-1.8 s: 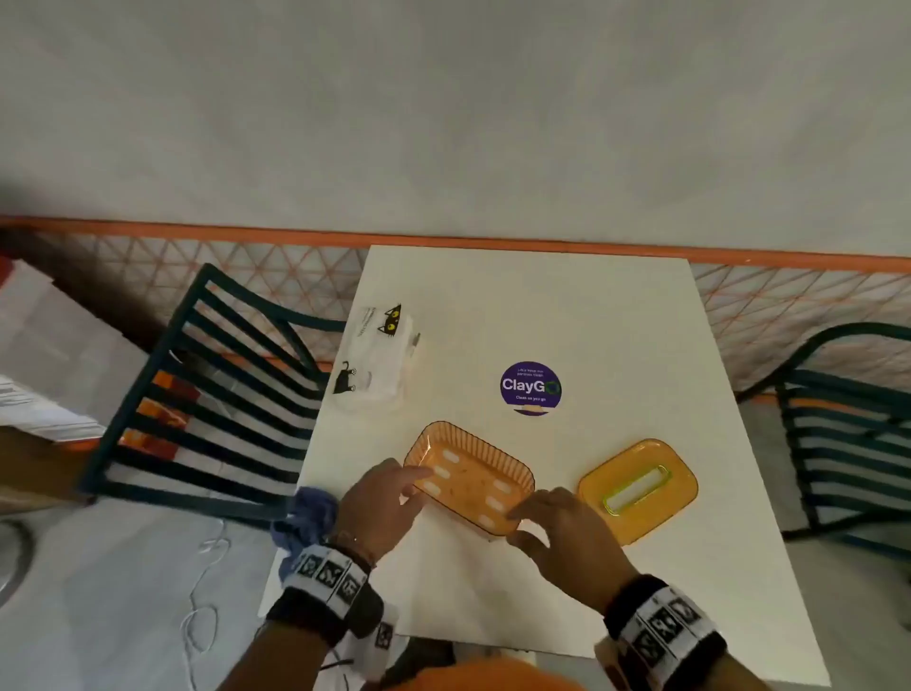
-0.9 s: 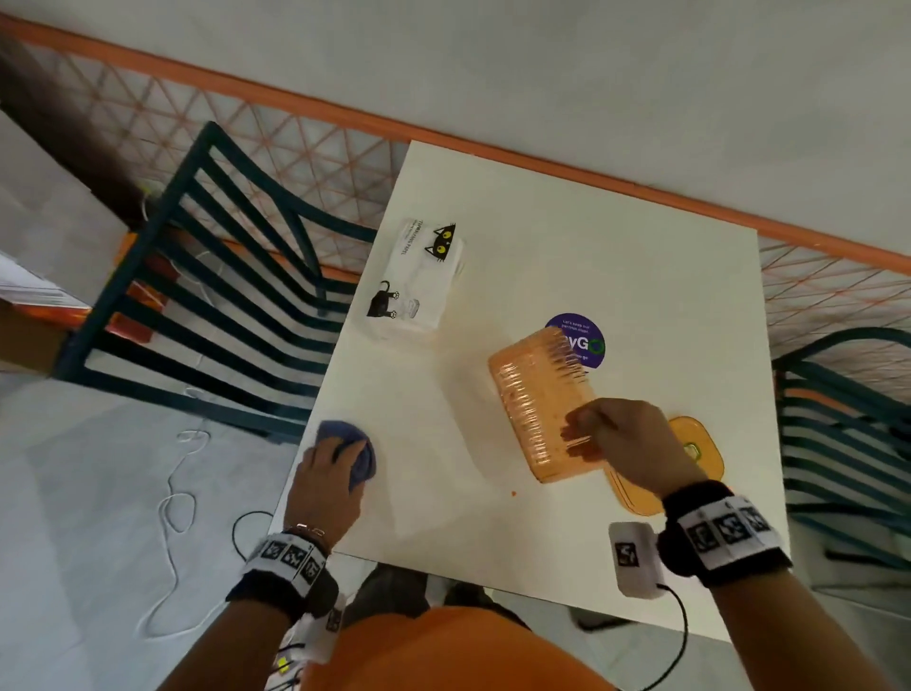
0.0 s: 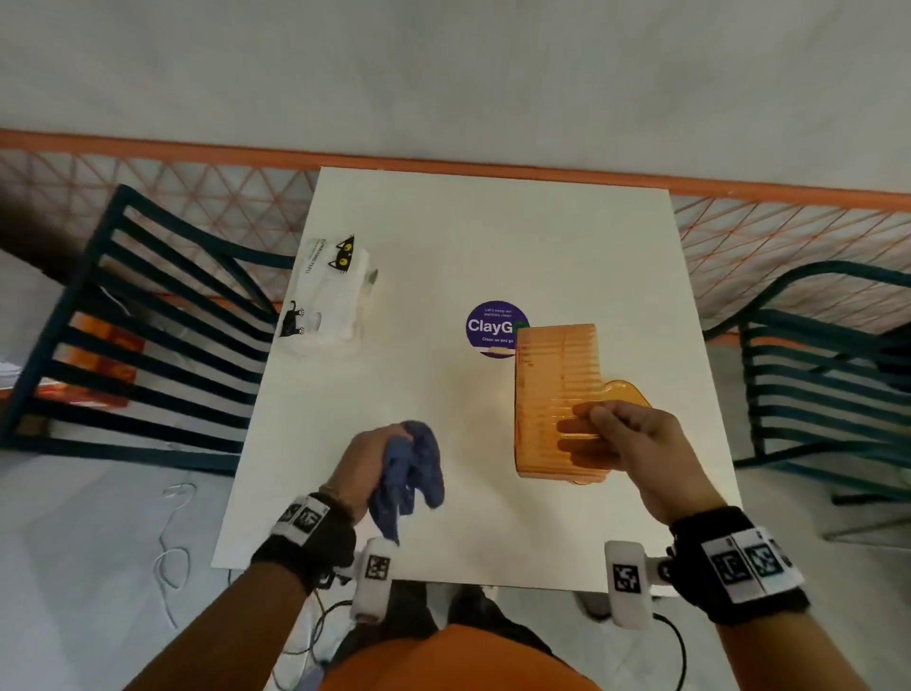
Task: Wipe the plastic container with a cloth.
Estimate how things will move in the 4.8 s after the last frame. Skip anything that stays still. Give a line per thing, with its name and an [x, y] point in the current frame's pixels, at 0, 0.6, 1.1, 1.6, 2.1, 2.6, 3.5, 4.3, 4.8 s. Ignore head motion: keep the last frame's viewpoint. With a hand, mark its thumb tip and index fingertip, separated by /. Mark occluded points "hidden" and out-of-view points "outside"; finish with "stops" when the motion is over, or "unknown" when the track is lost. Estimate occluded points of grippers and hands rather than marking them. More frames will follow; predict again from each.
orange ribbed plastic container: [559, 402] [551, 436] [537, 422] [510, 441] [510, 469] [444, 451] [438, 375] [405, 359] [394, 397]
blue cloth: [408, 473] [534, 421] [509, 431] [482, 407] [408, 430] [371, 434] [356, 364] [279, 377] [318, 372]
left hand: [422, 448]/[428, 454] [521, 392]/[538, 348] [512, 411]/[522, 391] [561, 491]/[550, 408] [431, 344]/[466, 380] [411, 409]/[444, 402] [422, 357]/[414, 278] [345, 368]/[349, 288] [375, 443]/[392, 319]
right hand: [599, 411]/[579, 415] [564, 433]/[546, 434] [560, 423]/[540, 420] [552, 443]/[532, 447] [578, 456]/[560, 461] [486, 447]/[489, 402] [386, 443]/[439, 334] [403, 420]/[459, 302] [386, 465]/[417, 316]

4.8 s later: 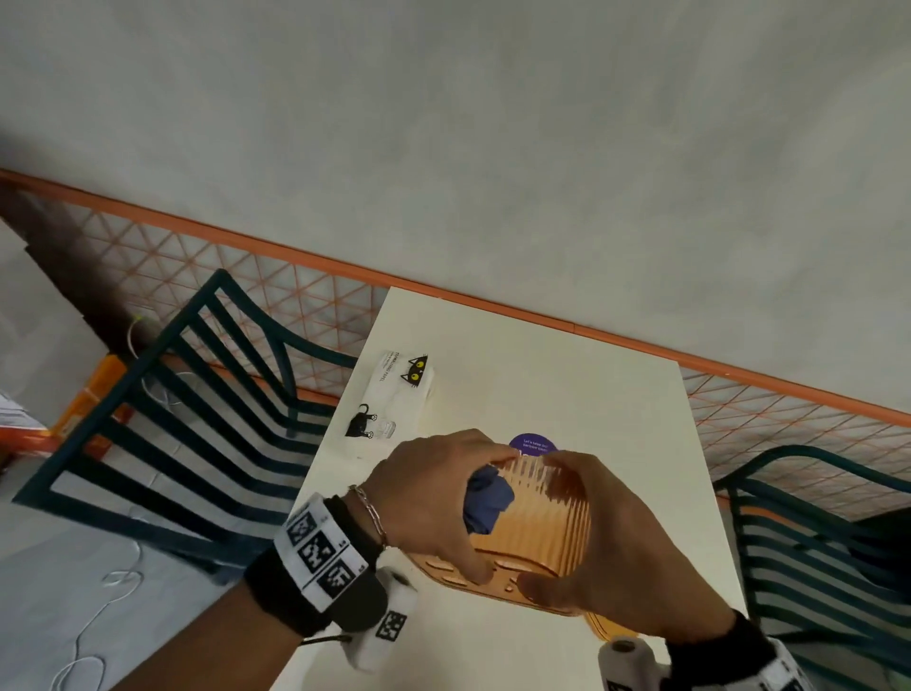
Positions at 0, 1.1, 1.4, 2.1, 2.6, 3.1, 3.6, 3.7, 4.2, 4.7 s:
orange ribbed plastic container: [524, 530] [540, 504] [524, 494] [508, 443] [528, 500] [541, 520] [550, 507] [560, 496] [549, 499] [572, 522]
blue cloth: [487, 500] [458, 452] [457, 451] [451, 528] [407, 467] [486, 474] [478, 472] [479, 495] [511, 423] [495, 572]
left hand: [502, 572]/[519, 456] [512, 471]/[517, 432] [473, 442]/[482, 434] [496, 495]/[494, 457] [441, 450]/[428, 413] [507, 439]/[509, 421] [510, 444]/[514, 423] [510, 460]/[514, 443] [529, 421]/[537, 393] [521, 469]/[536, 473]
right hand: [519, 597]/[545, 458] [513, 575]/[560, 467] [513, 577]/[559, 468] [541, 531]/[545, 461] [512, 542]/[562, 447] [512, 582]/[559, 479] [548, 576]/[592, 473] [559, 562]/[598, 461] [545, 584]/[587, 478] [586, 591]/[615, 489]

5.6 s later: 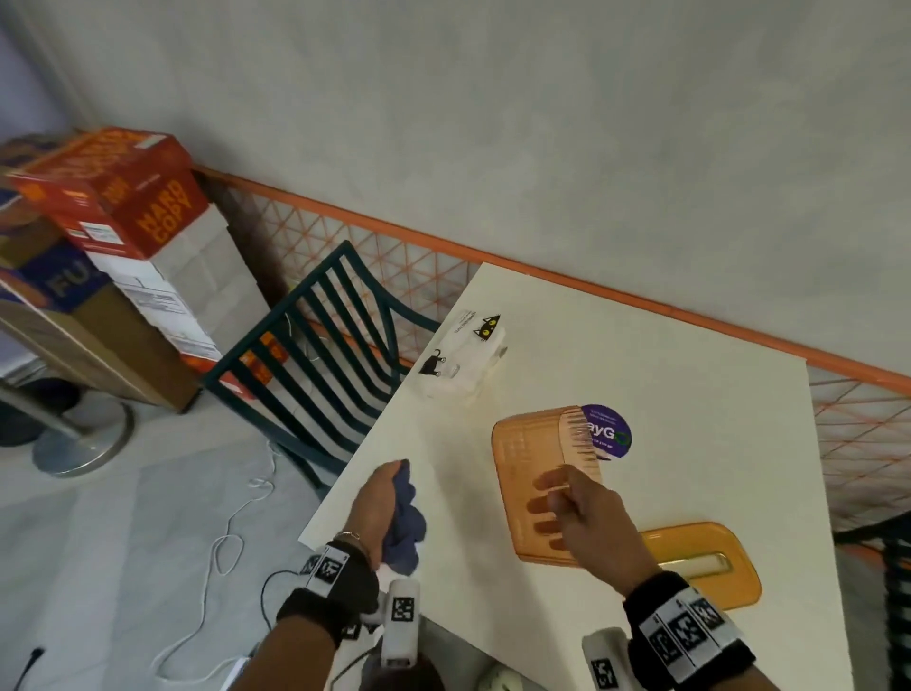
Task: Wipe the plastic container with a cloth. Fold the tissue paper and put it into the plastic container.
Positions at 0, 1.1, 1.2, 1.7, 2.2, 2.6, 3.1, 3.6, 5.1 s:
orange ribbed plastic container: [545, 484] [487, 488] stops
blue cloth: [403, 520] [372, 500] stops
tissue pack with cat-print wrapper: [463, 353] [463, 353] [463, 353] [476, 348] [466, 400] [450, 395] [452, 381] [455, 388] [448, 366]
left hand: [410, 461]/[422, 471] [438, 434]/[432, 420] [440, 400]/[433, 373] [483, 392]/[478, 335] [419, 443]/[464, 368] [405, 408]/[421, 393] [426, 353]/[429, 351] [425, 359]/[420, 366] [415, 393]/[413, 383]
right hand: [556, 499]/[542, 494] [466, 520]/[460, 490] [459, 513]/[472, 477] [538, 468]/[539, 457] [509, 436]/[504, 386] [498, 417]/[489, 410] [502, 379]/[508, 366] [513, 375]/[508, 385] [480, 405]/[488, 401]

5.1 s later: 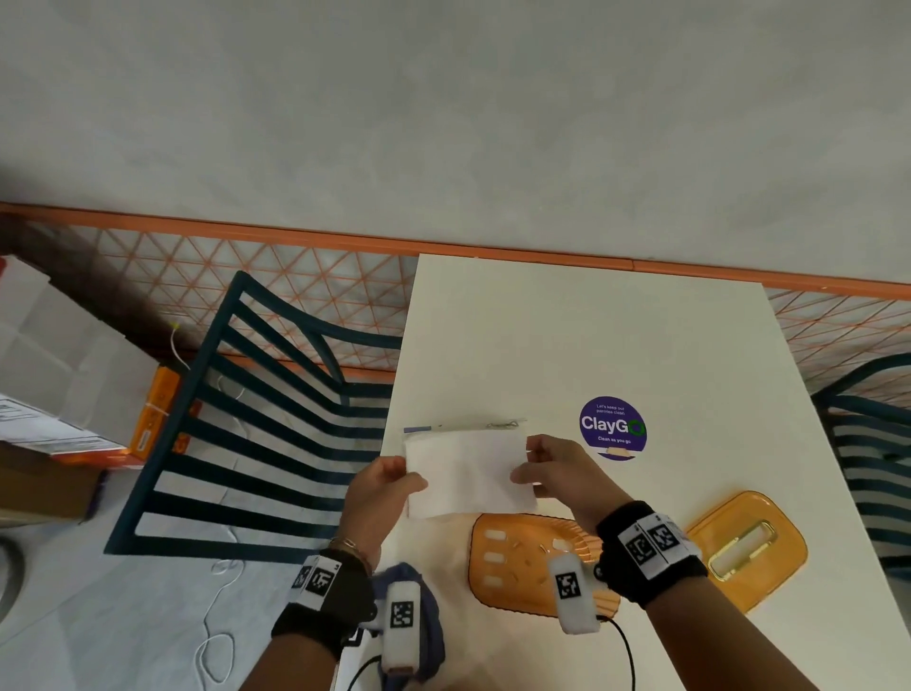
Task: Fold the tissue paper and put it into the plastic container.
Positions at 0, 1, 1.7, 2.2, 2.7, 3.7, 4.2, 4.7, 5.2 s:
white tissue paper: [468, 473] [528, 533] [453, 547] [518, 595] [506, 551] [470, 454] [470, 452] [534, 545] [530, 562]
left hand: [425, 481]/[416, 467] [520, 529]/[514, 535] [457, 537]/[455, 518] [495, 612]/[497, 581] [490, 534]/[496, 510] [465, 475]/[425, 410] [442, 473]/[442, 441] [497, 542]/[493, 511] [501, 557]/[491, 534]
right hand: [514, 478]/[518, 465] [596, 544]/[589, 476] [529, 601]/[536, 574] [558, 546]/[553, 544] [548, 535]/[546, 542] [491, 471]/[489, 442] [507, 466]/[496, 446] [580, 559]/[581, 549] [573, 572]/[588, 560]

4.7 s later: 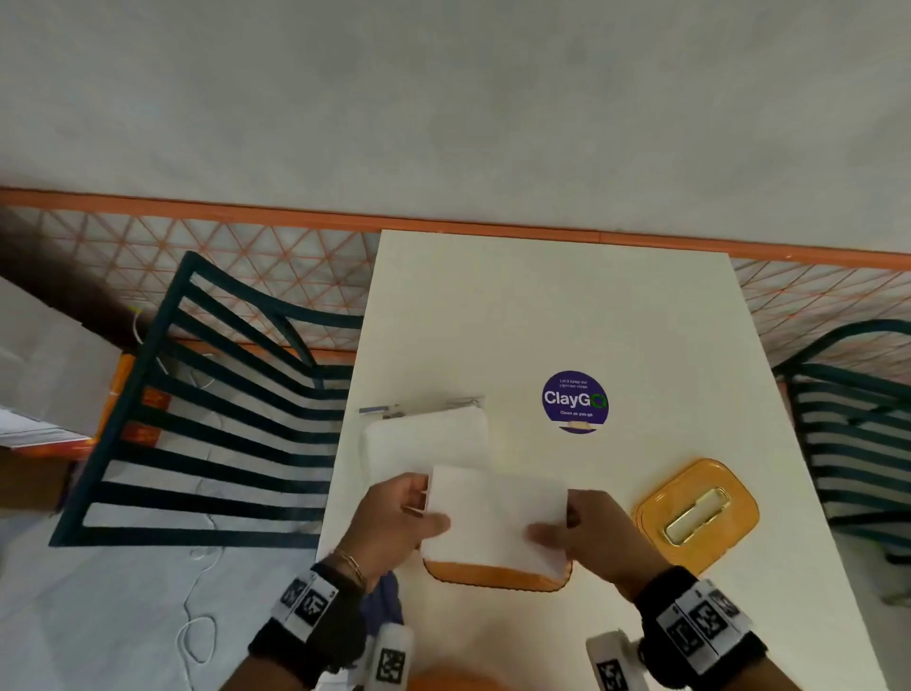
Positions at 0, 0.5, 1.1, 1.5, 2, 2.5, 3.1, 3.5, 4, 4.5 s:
white tissue paper: hidden hidden hidden hidden hidden [438, 464] [421, 444] [424, 418] [428, 425] [480, 467]
left hand: [448, 520]/[445, 489] [455, 533]/[447, 511] [493, 545]/[487, 524] [436, 458]/[423, 413] [431, 461]/[412, 412] [413, 472]/[414, 444] [402, 461]/[393, 410] [405, 447]/[394, 403] [398, 458]/[405, 417] [432, 468]/[437, 446]
right hand: [530, 532]/[533, 522] [528, 545]/[543, 533] [571, 522]/[578, 518] [596, 520]/[590, 514] [598, 518]/[599, 509] [509, 501]/[530, 432] [453, 459]/[453, 428] [450, 447]/[455, 413] [458, 450]/[458, 418] [505, 470]/[506, 457]

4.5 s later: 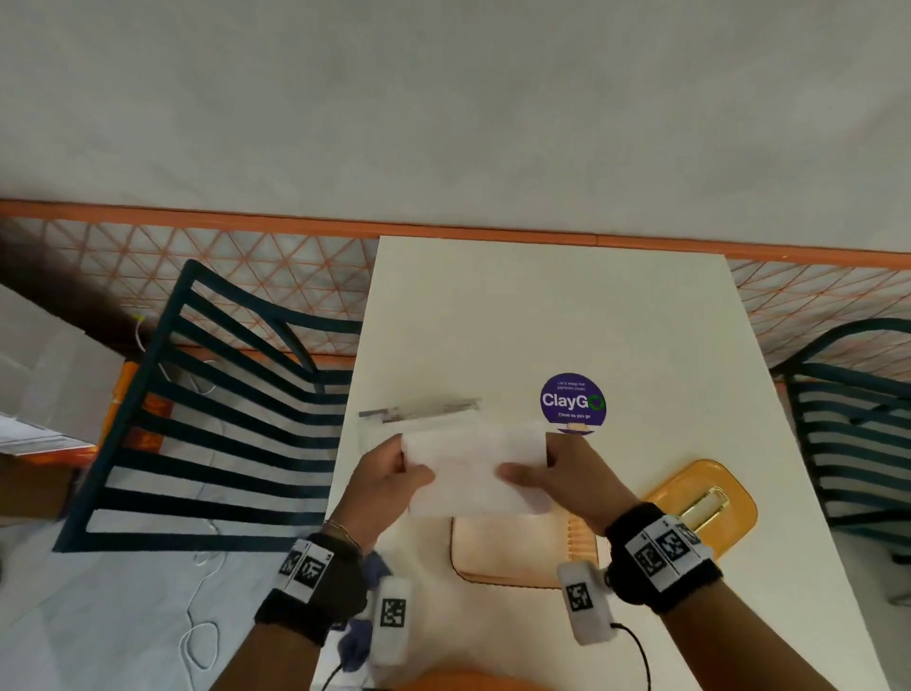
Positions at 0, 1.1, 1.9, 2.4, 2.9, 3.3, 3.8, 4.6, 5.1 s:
white tissue paper: [475, 469] [534, 547] [521, 553] [521, 553] [521, 553] hidden hidden hidden hidden
white tissue paper: hidden hidden hidden [437, 455] [487, 498] [514, 541] [524, 542] [529, 540] [518, 541]
left hand: [430, 471]/[434, 449] [517, 542]/[511, 520] [427, 459]/[416, 408] [426, 453]/[420, 441] [477, 489]/[475, 457] [473, 539]/[459, 490] [475, 534]/[490, 507] [529, 565]/[527, 544] [429, 469]/[414, 422]
right hand: [501, 472]/[503, 459] [586, 521]/[596, 505] [585, 526]/[588, 517] [583, 526]/[591, 510] [500, 506]/[500, 467] [538, 525]/[549, 528] [553, 532]/[561, 519] [604, 540]/[594, 529] [598, 540]/[600, 531]

